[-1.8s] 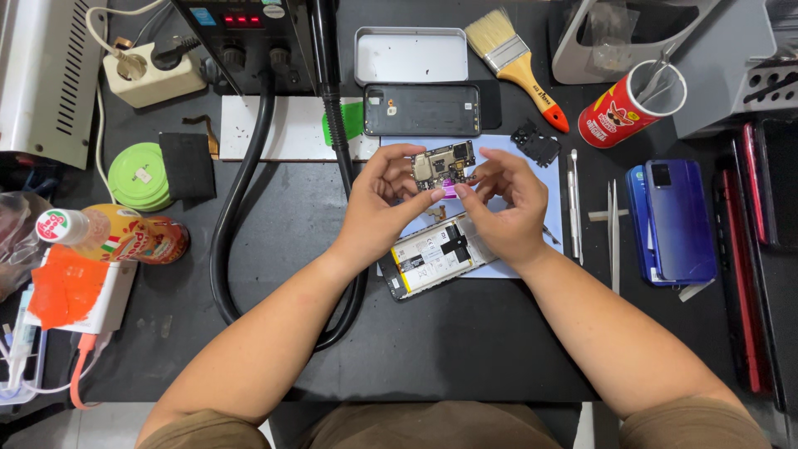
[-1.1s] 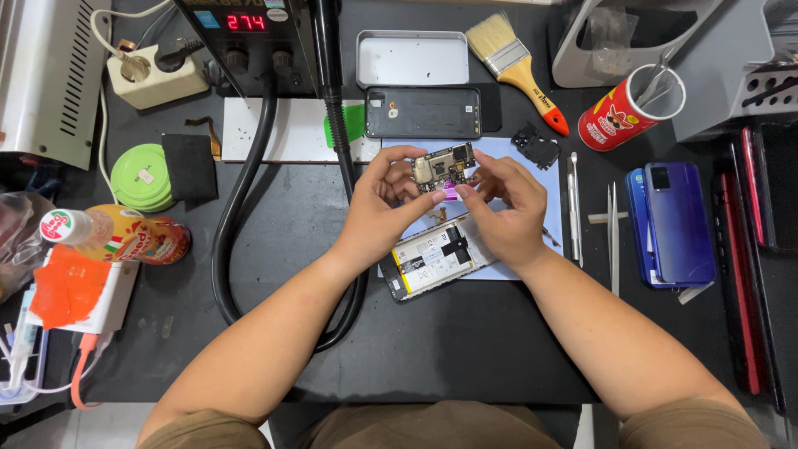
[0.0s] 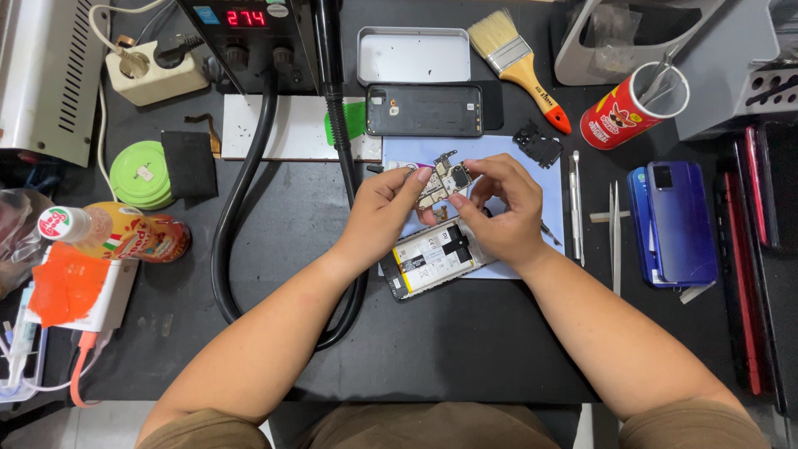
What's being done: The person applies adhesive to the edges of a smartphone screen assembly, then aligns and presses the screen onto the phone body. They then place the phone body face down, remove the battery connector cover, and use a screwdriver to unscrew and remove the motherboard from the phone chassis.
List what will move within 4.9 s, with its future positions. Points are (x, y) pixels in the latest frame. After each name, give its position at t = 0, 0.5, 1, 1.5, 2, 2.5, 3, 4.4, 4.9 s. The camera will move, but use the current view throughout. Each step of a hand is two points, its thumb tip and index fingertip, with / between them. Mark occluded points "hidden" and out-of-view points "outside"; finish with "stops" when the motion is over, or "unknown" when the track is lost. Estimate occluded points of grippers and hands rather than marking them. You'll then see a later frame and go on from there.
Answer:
phone motherboard: (443, 181) (440, 182) (441, 184) (442, 194) (471, 159) (491, 156) (527, 169) (532, 156) (524, 160)
open phone body with exposed battery: (436, 257) (436, 257) (436, 257) (436, 257) (436, 257) (436, 257) (436, 257) (398, 204) (420, 213)
left hand: (424, 175)/(443, 188) (425, 175)/(443, 188) (428, 177)/(443, 191) (425, 178)/(439, 203) (438, 200)/(429, 177) (416, 184)/(406, 166) (424, 198)/(427, 181) (392, 199)/(428, 187) (418, 189)/(432, 172)
right hand: (454, 198)/(466, 166) (450, 203)/(452, 187) (450, 201)/(455, 186) (463, 203)/(452, 178) (477, 174)/(477, 170) (492, 173)/(495, 165) (530, 188)/(537, 180) (532, 173)/(541, 167) (524, 177)/(532, 172)

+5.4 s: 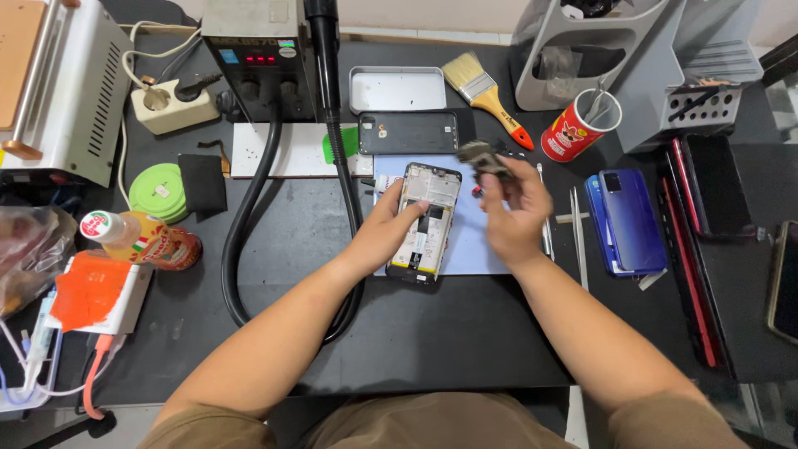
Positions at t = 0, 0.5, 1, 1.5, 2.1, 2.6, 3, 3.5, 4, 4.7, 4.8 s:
phone motherboard: (484, 160) (446, 178) (457, 172) (484, 162) (479, 170) (497, 149) (487, 155) (468, 159) (459, 163) (439, 187) (434, 189)
open phone body with exposed battery: (423, 222) (423, 223) (421, 223) (422, 231) (420, 229) (434, 251) stops
left hand: (425, 203)/(430, 184) (431, 214)/(429, 185) (429, 221)/(426, 184) (428, 227)/(425, 191) (428, 221)/(420, 193) (447, 278)/(444, 209) (433, 280)/(467, 220) (434, 287)/(467, 229) (436, 286)/(464, 231) (427, 205)/(413, 186) (425, 201)/(418, 195)
right hand: (485, 181)/(496, 161) (457, 191)/(463, 171) (462, 189)/(471, 168) (476, 178)/(506, 140) (485, 181)/(497, 170) (496, 164)/(526, 136) (489, 168)/(515, 151) (471, 175)/(500, 159) (464, 179)/(484, 157) (448, 195)/(466, 178) (444, 199)/(460, 183)

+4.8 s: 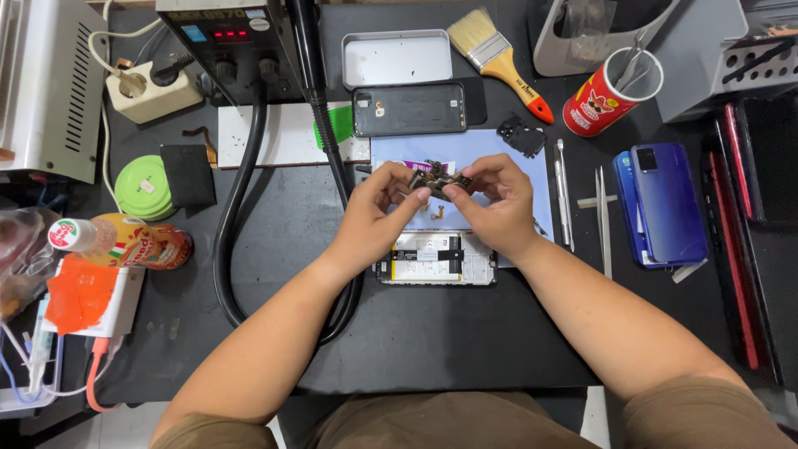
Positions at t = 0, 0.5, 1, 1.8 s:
phone motherboard: (438, 181) (402, 160) (403, 164) (400, 173)
left hand: (427, 196)/(419, 188) (389, 166)/(385, 163) (390, 167)/(386, 162) (401, 182)/(402, 152)
right hand: (449, 190)/(468, 173) (435, 211)/(433, 203) (428, 217)/(429, 212) (446, 185)/(448, 176)

